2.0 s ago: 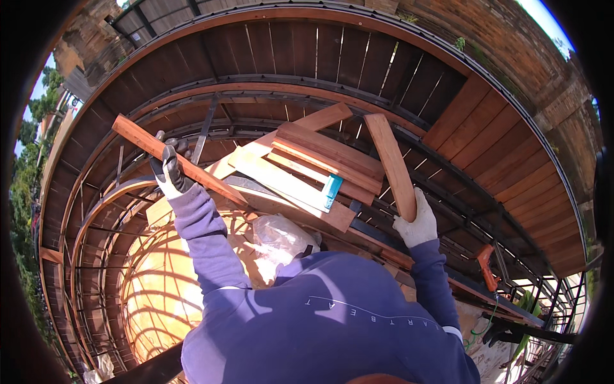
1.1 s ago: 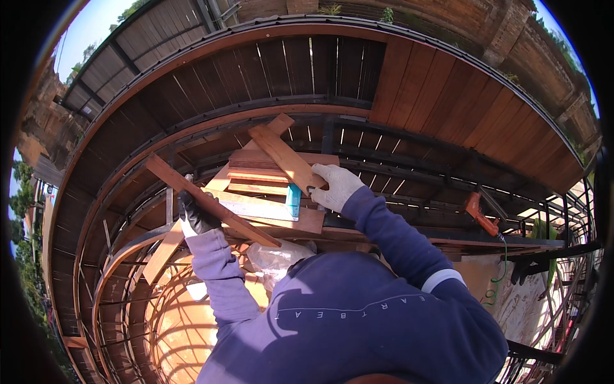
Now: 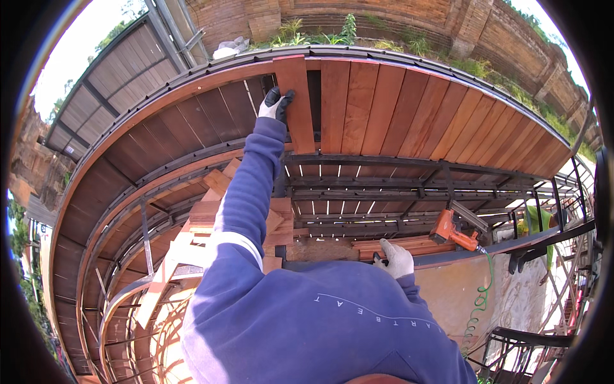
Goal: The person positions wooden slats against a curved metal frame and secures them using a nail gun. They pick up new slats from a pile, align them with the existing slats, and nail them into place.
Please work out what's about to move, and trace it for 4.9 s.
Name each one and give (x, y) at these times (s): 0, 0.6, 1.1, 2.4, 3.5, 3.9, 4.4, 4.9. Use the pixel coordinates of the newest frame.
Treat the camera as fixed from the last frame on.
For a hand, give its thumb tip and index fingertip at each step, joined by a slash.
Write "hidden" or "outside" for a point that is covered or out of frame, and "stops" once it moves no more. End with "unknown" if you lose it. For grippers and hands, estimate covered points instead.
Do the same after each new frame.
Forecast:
reddish wooden slat: (296, 104) (301, 108) (306, 107) stops
wooden spacer board with washers: (228, 190) (228, 190) (228, 190) (236, 195) (366, 127) (409, 142) (367, 184) (369, 118)
left hand: (292, 94)/(290, 87) (291, 105)/(285, 97) (296, 89)/(286, 58) (298, 78)/(304, 50) (303, 78)/(302, 59) stops
right hand: (377, 261)/(384, 242) (397, 246)/(402, 230) (480, 216)/(487, 200) (259, 224)/(258, 191) (361, 156)/(365, 147) (398, 169)/(406, 156) (421, 196)/(398, 170) (376, 146)/(411, 113)

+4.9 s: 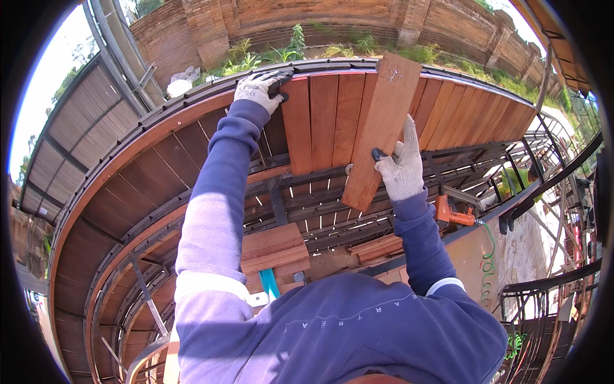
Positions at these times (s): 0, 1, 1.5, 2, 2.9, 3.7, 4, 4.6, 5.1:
wooden spacer board with washers: (383, 131) (328, 133) (392, 162) (394, 180) (325, 112) stops
left hand: (283, 95)/(280, 77) (286, 97)/(282, 74) (280, 96)/(274, 74) (283, 96)/(277, 76) (286, 99)/(285, 74) (299, 147)/(296, 137) stops
right hand: (381, 155)/(405, 117) (350, 152)/(350, 136) (406, 168)/(407, 144) (414, 184)/(403, 168) (318, 130)/(327, 117) (320, 128)/(330, 112) stops

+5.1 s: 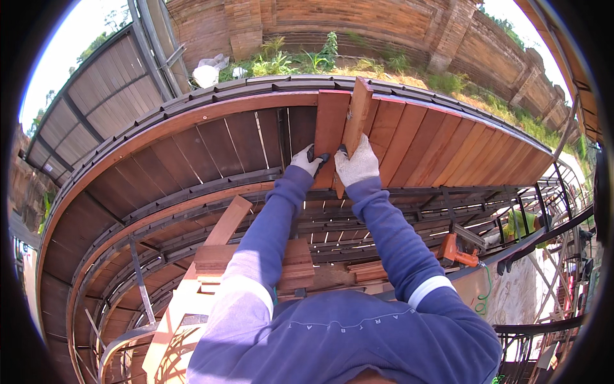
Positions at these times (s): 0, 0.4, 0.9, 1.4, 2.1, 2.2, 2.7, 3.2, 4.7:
orange nail gun: (460, 250) (460, 250) (460, 250) (460, 250) (460, 250) (460, 250) (460, 250) (457, 250) (426, 222)
left hand: (320, 157)/(319, 146) (312, 161)/(312, 146) (314, 160)/(314, 146) (315, 160)/(310, 147) (324, 162)/(308, 147) (325, 162)/(309, 147) (324, 160)/(307, 153) stops
right hand: (343, 150)/(358, 133) (340, 151)/(354, 131) (340, 151)/(356, 132) (338, 149)/(352, 131) (334, 151)/(352, 134) (333, 151)/(353, 133) (435, 225)/(446, 200) (459, 271)/(467, 251) (396, 248)/(400, 232)

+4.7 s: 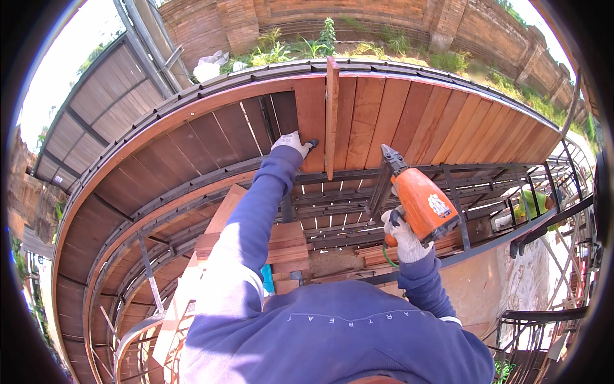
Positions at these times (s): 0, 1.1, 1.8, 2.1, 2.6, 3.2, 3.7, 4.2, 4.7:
wooden spacer board with washers: (331, 118) (331, 118) (331, 118) (331, 118) (331, 118) (331, 118) (331, 118) (331, 118) (307, 169)
orange nail gun: (414, 200) (323, 117) (311, 120) (316, 195) (313, 193) (313, 196) (322, 200) (430, 255) (480, 255)
left hand: (315, 143)/(298, 139) (319, 147)/(306, 141) (318, 145)/(306, 139) (321, 145)/(307, 141) (320, 145)/(304, 142) (316, 146)/(302, 142) (313, 145)/(299, 141) (315, 136)/(296, 133) (327, 184)/(309, 187)
right hand: (389, 228)/(393, 212) (318, 153)/(323, 144) (317, 153)/(323, 144) (324, 217)/(333, 191) (329, 211)/(329, 187) (330, 211)/(329, 190) (334, 210)/(335, 189) (423, 255)/(434, 230) (464, 255)/(475, 236)

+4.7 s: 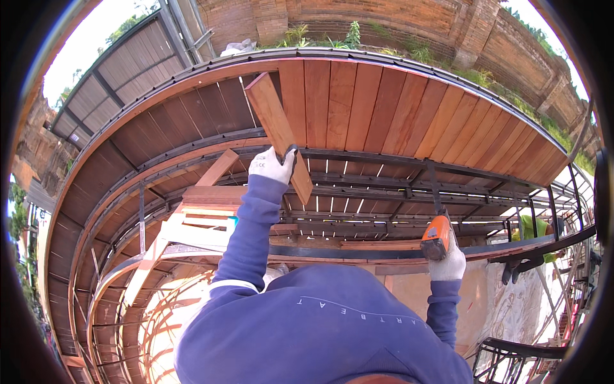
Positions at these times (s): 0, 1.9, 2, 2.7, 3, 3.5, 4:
wooden spacer board with washers: (278, 134) (268, 324) (269, 324) (309, 314) (302, 326) (299, 325) (227, 267)
orange nail gun: (438, 236) (417, 231) stops
left hand: (294, 149)/(282, 153) (263, 314)/(261, 309) (263, 314)/(262, 308) (311, 316)/(302, 307) (301, 320)/(293, 313) (288, 318)/(281, 312) (209, 265)/(209, 263)
right hand: (432, 245)/(445, 226) (428, 250)/(435, 231) (428, 250)/(434, 232) (429, 251)/(430, 235) stops

